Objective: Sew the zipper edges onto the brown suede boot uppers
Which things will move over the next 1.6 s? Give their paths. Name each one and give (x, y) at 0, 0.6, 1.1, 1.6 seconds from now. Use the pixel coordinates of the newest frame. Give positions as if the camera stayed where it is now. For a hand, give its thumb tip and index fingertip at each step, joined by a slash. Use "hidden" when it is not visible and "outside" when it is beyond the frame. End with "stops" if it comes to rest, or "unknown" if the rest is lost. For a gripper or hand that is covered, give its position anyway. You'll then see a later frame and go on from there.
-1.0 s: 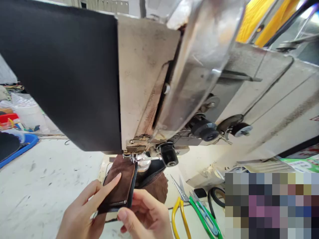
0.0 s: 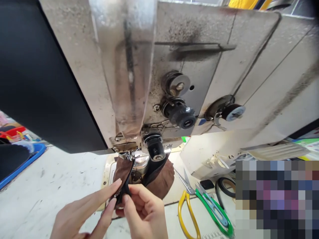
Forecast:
left hand: (112, 204)/(118, 186) (111, 198)/(118, 188) unknown

